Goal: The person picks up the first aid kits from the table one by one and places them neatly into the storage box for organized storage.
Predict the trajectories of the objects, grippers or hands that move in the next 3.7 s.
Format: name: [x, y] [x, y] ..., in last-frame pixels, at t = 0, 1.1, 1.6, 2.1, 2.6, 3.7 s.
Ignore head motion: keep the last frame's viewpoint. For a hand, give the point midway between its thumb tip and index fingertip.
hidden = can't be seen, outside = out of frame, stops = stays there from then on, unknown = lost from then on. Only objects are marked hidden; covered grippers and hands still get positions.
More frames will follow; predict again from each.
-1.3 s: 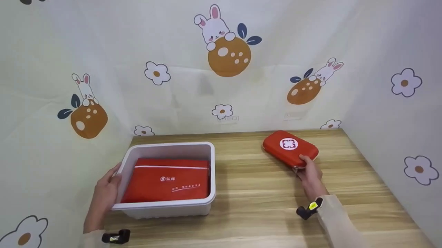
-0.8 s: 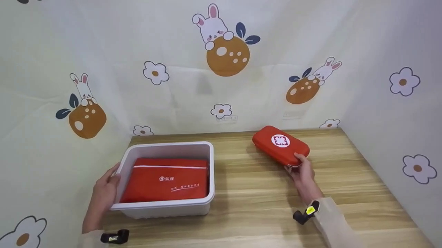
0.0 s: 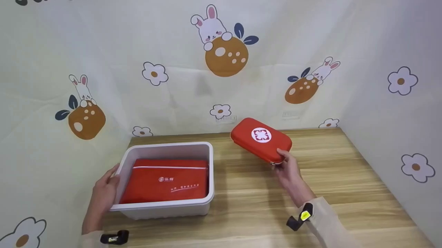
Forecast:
red hard-shell first aid kit with round white emblem: [261, 139] [219, 142] [202, 147] [186, 153] [169, 161] [162, 175]
right hand: [274, 152] [237, 154] [221, 158] [209, 160] [192, 165] [186, 177]

